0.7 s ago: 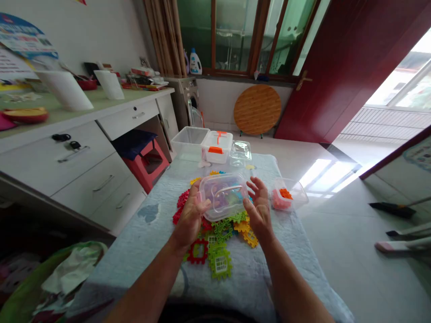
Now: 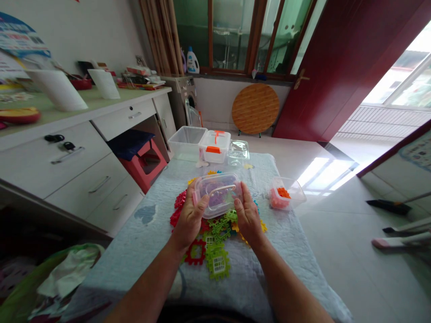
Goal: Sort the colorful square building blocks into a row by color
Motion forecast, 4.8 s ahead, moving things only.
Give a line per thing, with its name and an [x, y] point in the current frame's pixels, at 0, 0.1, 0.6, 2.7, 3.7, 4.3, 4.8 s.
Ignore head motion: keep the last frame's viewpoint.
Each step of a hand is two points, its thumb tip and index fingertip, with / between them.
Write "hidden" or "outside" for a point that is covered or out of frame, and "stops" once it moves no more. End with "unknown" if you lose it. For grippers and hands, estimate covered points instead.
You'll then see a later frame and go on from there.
small clear plastic container: [218, 195] [218, 195] [216, 190] hidden [256, 155] stops
clear plastic tub: [286, 194] [286, 194] [286, 194] [286, 194] [286, 194] [284, 194] [239, 186]
bunch of orange blocks: [280, 196] [280, 196] [280, 196] [280, 196] [280, 196] [280, 197] [245, 187]
left hand: [207, 195]/[202, 177] [211, 197]/[205, 178] [206, 189]/[204, 175] [187, 188]/[186, 185] stops

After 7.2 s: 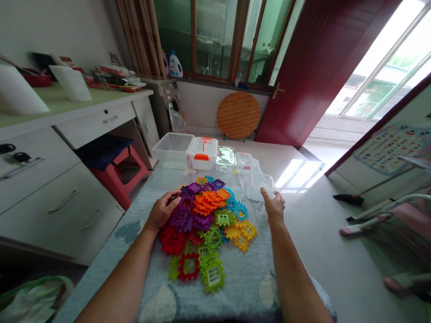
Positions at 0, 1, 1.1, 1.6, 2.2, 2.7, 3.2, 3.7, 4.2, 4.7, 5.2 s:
bunch of orange blocks: [209, 202] [209, 202] [209, 202] [209, 202] [209, 202] [206, 202] [214, 201] [217, 203] [216, 204] [221, 202] hidden
left hand: [180, 198]/[182, 193] [180, 199]/[181, 194] [180, 199]/[181, 194] [180, 199]/[181, 195] [182, 202]/[182, 195] [194, 230]/[190, 197] [208, 222]/[204, 190] [194, 201]/[194, 182] [196, 188]/[190, 177] [203, 205]/[206, 190] [209, 218]/[215, 210]

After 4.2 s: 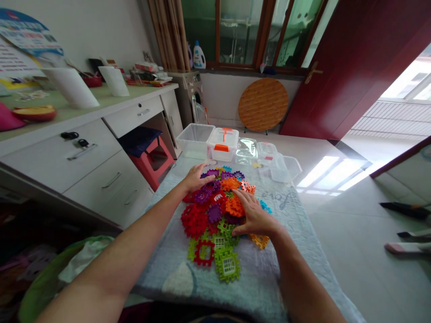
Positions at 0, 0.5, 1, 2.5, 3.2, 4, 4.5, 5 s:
pile of colorful square blocks: [222, 215] [221, 216] [226, 216] [224, 208] [225, 213] [225, 211] [227, 212] [230, 210]
left hand: [214, 178]/[209, 167] [221, 195]/[224, 180] [226, 208]/[233, 201] [235, 244]/[240, 242] [217, 243]/[221, 198] [204, 227]/[209, 216] [226, 200]/[234, 188] [220, 184]/[229, 176]
right hand: [231, 235]/[231, 190] [240, 216]/[232, 195] [243, 194]/[248, 184] [254, 208]/[251, 196] [252, 233]/[247, 207] [255, 223]/[249, 209] [261, 213]/[261, 200] [240, 187]/[247, 172]

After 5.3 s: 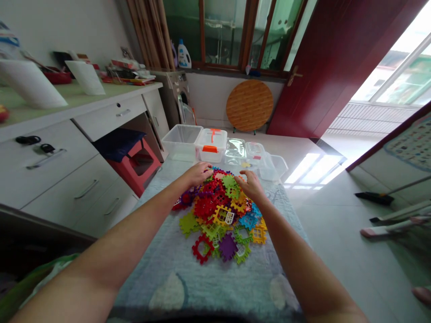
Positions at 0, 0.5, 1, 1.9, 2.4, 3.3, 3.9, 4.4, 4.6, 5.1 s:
pile of colorful square blocks: [220, 211] [218, 217] [213, 223] [210, 221] [211, 220] [213, 222] [212, 223] [217, 223] stops
left hand: [214, 172]/[214, 170] [217, 178]/[214, 177] [201, 197]/[203, 185] [202, 266]/[207, 228] [197, 251]/[203, 223] [203, 241]/[208, 222] [221, 191]/[224, 183] [212, 186]/[210, 183] [208, 188]/[208, 185] [207, 187]/[206, 183]
right hand: [234, 178]/[237, 174] [223, 183]/[223, 176] [215, 190]/[208, 187] [206, 187]/[205, 181] [214, 191]/[208, 192] [250, 206]/[250, 200] [257, 202]/[252, 200] [269, 189]/[265, 184] [269, 187]/[265, 181] [271, 182]/[273, 180]

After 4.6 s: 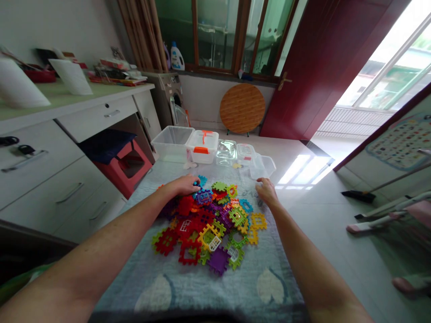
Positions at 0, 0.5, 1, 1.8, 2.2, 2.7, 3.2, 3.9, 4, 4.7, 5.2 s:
pile of colorful square blocks: [207, 223] [207, 223] [207, 223] [207, 223] [207, 223] [204, 225] [202, 226] [202, 226] [202, 225] [199, 227] [199, 229]
left hand: [199, 189]/[199, 187] [198, 188]/[197, 184] [199, 188]/[199, 179] [200, 185]/[200, 178] [201, 186]/[203, 180] [199, 191]/[206, 192] [193, 208]/[200, 199] [175, 220]/[174, 203] [173, 225]/[172, 206] [172, 198]/[174, 196] [152, 212]/[151, 199]
right hand: [258, 187]/[255, 181] [261, 182]/[262, 180] [250, 169]/[278, 166] [247, 168]/[273, 164] [255, 177]/[268, 169] [221, 190]/[218, 186] [226, 206]/[218, 204] [252, 197]/[248, 194] [249, 197]/[245, 193] [215, 202]/[210, 197] [242, 195]/[239, 192]

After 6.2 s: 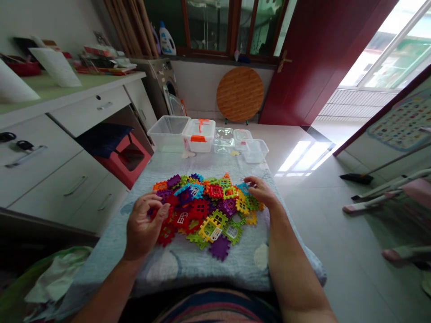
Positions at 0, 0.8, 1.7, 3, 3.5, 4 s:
green square block: hidden hidden hidden [258, 185] [261, 177] [261, 177]
left hand: [166, 205]/[162, 210] [153, 196]/[153, 194] [159, 197]/[157, 195] unknown
right hand: [249, 190]/[243, 182] [244, 182]/[241, 186] [250, 180]/[251, 174] [263, 193]/[259, 177] [258, 180]/[265, 172] [257, 177]/[264, 173]

